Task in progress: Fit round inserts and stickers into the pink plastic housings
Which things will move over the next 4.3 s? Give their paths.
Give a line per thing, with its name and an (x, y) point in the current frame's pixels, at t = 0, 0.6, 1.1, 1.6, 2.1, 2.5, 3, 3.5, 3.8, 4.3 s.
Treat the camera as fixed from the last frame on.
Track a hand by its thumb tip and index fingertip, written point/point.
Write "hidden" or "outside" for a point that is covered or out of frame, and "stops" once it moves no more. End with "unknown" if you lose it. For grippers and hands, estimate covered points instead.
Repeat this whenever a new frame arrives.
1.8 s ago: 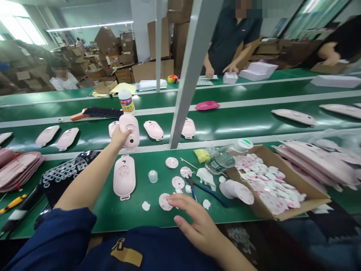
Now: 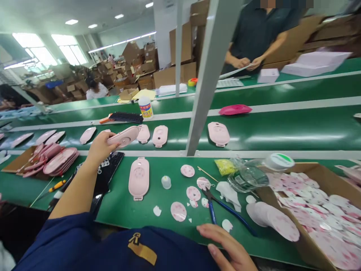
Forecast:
pink plastic housing: (124, 137) (132, 153) (137, 169) (144, 190) (147, 201) (133, 176) (139, 184) (143, 188) (140, 192) (136, 197)
round patterned insert: (178, 212) (178, 212) (178, 212) (178, 212) (178, 212) (178, 212) (176, 209) (164, 206) (135, 200) (135, 204)
left hand: (118, 142)/(116, 136) (127, 161)/(128, 160) (125, 173)/(127, 168) (130, 211)/(137, 188) (132, 220)/(140, 188) (127, 184)/(129, 173) (134, 190)/(134, 178) (138, 196)/(137, 181) (132, 209)/(134, 186) (128, 205)/(133, 189)
right hand: (208, 246)/(198, 232) (204, 264)/(195, 250) (195, 260)/(186, 247) (190, 261)/(183, 248) (188, 258)/(181, 244) (188, 241)/(181, 230) (179, 217)/(174, 213) (171, 212)/(163, 210) (143, 212)/(135, 206) (153, 218)/(134, 209)

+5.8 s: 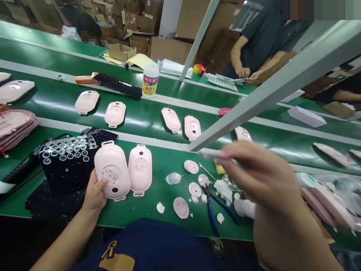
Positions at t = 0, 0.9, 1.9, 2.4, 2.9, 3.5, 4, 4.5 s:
round patterned insert: (210, 154) (176, 118) (198, 123) stops
round patterned insert: (181, 207) (181, 207) (181, 207) (180, 206) (191, 163) (132, 115) (136, 118) (144, 116)
right hand: (213, 155)/(208, 155) (176, 120)/(179, 116) (190, 160)/(188, 163) (188, 214)/(180, 208) (191, 160)/(181, 158) (129, 115)/(132, 111) (142, 125)/(135, 112) (192, 218)/(181, 207)

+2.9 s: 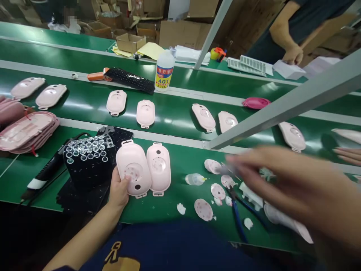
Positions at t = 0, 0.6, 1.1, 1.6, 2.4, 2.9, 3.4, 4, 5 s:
round patterned insert: (227, 169) (147, 110) (151, 113) (160, 111) stops
round patterned insert: (204, 209) (204, 209) (204, 209) (205, 207) (173, 110) (141, 140) (143, 140) (139, 104) (153, 105)
right hand: (227, 165)/(210, 161) (143, 111)/(146, 107) (157, 121)/(149, 107) (217, 222)/(204, 210) (175, 110)/(173, 115) (147, 147)/(145, 147) (151, 143)/(146, 145) (137, 104)/(139, 101) (161, 118)/(155, 103)

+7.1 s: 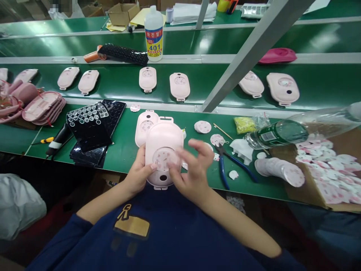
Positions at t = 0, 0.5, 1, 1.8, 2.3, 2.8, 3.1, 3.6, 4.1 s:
pink plastic housing: (164, 154) (161, 157) (162, 158) (162, 154) (161, 153) (146, 146) (152, 144) (156, 151) (157, 153)
round patterned insert: (164, 160) (164, 155) (160, 161) (163, 161) (161, 161) (149, 155) (154, 161) (158, 169) (157, 172)
small clear glue bottle: (179, 135) (179, 135) hidden hidden hidden (193, 140) (190, 179) (192, 184) (194, 187)
left hand: (157, 163)/(153, 142) (151, 154)/(152, 143) (158, 163)/(156, 145) (157, 162)/(150, 142) (154, 162)/(149, 144) (144, 157)/(137, 139) (148, 164)/(145, 142) (148, 173)/(151, 152) (149, 176)/(146, 145)
right hand: (172, 162)/(172, 148) (175, 162)/(166, 159) (178, 175)/(164, 172) (169, 162)/(188, 127) (173, 160)/(190, 128) (181, 149)/(181, 135) (185, 187)/(184, 163) (187, 188)/(183, 169) (189, 191)/(184, 172)

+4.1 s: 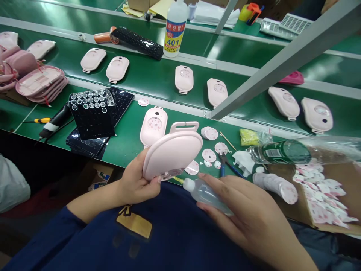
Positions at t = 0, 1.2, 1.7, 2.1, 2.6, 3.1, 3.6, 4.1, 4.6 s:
pink plastic housing: (172, 154) hidden hidden hidden (196, 160) (187, 161) (183, 163) (181, 161) (182, 157)
round patterned insert: (170, 174) hidden hidden hidden (194, 167) (189, 165) (183, 168) stops
small clear glue bottle: (206, 195) (193, 136) stops
small white character sticker: hidden hidden hidden (359, 173) (197, 169) (189, 167) (182, 167) stops
right hand: (203, 199)/(199, 178) (191, 142)/(198, 127) (360, 189)/(350, 186) outside (205, 176)/(198, 171) (193, 173)/(190, 169) (188, 171)/(184, 170) (188, 171)/(184, 171) (192, 168)/(200, 134)

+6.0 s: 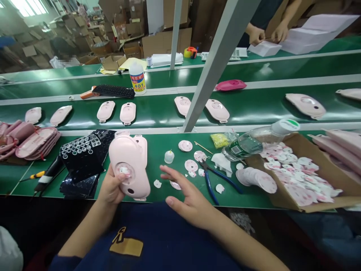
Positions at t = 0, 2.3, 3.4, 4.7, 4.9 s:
pink plastic housing: (129, 167) (168, 109) stops
round patterned insert: (124, 173) (168, 109) stops
small white character sticker: (124, 172) (168, 108) stops
small stack of round inserts: (185, 145) (184, 145) (134, 133) (122, 132) (117, 132)
left hand: (126, 173)/(123, 160) (139, 147)/(141, 141) (140, 131)/(142, 127) (124, 131)/(126, 127) (121, 130)/(121, 127)
right hand: (165, 199)/(162, 168) (185, 151)/(184, 138) (143, 133)/(137, 126) (131, 124)/(125, 123) (124, 131)/(121, 132)

